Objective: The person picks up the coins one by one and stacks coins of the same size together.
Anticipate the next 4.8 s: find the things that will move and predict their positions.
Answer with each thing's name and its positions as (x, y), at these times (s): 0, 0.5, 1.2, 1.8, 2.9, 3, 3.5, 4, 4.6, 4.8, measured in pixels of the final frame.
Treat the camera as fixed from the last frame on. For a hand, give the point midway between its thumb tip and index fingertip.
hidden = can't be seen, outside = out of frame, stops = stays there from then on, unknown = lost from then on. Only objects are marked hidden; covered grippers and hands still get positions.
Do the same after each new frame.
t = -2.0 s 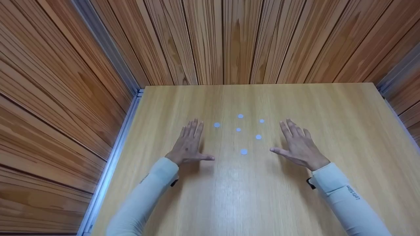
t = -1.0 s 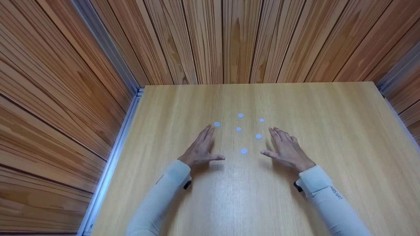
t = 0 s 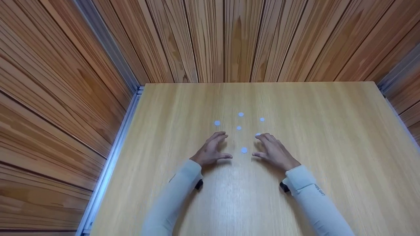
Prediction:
large silver coin: (244, 150) (244, 150) (244, 150) (244, 150) (235, 155) (234, 157) (229, 160) (226, 161) stops
left hand: (233, 147) (236, 149) (241, 150) (243, 150) (236, 154) (236, 155) (231, 158) (227, 160) stops
right hand: (257, 146) (254, 148) (249, 150) (247, 151) (239, 157) (238, 157) (233, 160) (231, 162) stops

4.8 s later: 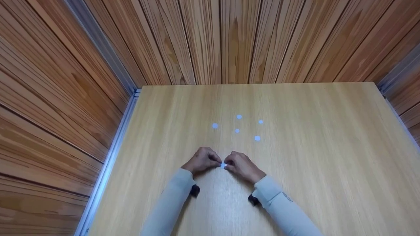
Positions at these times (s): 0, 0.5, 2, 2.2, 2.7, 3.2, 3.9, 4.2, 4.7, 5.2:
large silver coin: (215, 126) (215, 126) (215, 129) (215, 130) (216, 135) (216, 140) (216, 149) (216, 153) (218, 159) (220, 164)
left hand: (224, 164) (217, 139) (219, 128) (219, 130) (219, 135) (219, 139) (219, 149) (220, 153) (222, 159) (223, 164)

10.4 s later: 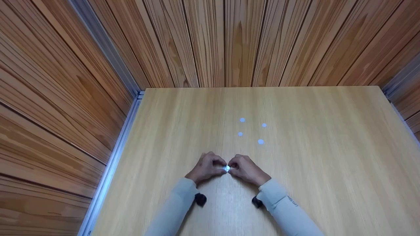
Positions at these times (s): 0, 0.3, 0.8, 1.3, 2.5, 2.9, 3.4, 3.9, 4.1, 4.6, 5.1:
right hand: (231, 170) (231, 169) (232, 169) (231, 170) (237, 161) (242, 154) (246, 141) (249, 133) (250, 130) (247, 124) (248, 121)

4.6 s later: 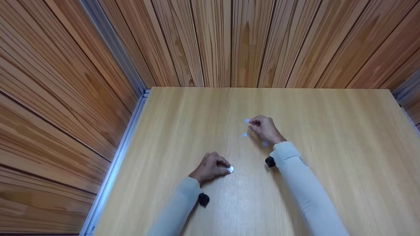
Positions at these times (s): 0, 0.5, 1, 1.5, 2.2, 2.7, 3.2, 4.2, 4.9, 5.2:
medium silver coin: (247, 121) (247, 121) (247, 121) (247, 121) (247, 122) (246, 123) (245, 125) (250, 124) (250, 129) (251, 133)
right hand: (252, 125) (253, 122) (251, 122) (250, 121) (250, 122) (249, 123) (249, 125) (252, 125) (252, 130) (253, 134)

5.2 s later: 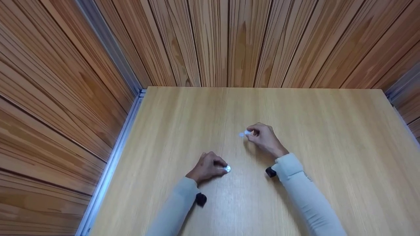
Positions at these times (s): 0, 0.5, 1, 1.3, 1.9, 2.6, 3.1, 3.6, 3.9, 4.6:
medium silver coin: (248, 132) (250, 140) (248, 147) (248, 152) (246, 159) (245, 164) (244, 167) (243, 169) stops
right hand: (250, 134) (252, 141) (251, 149) (249, 153) (248, 160) (247, 165) (245, 169) (245, 170) stops

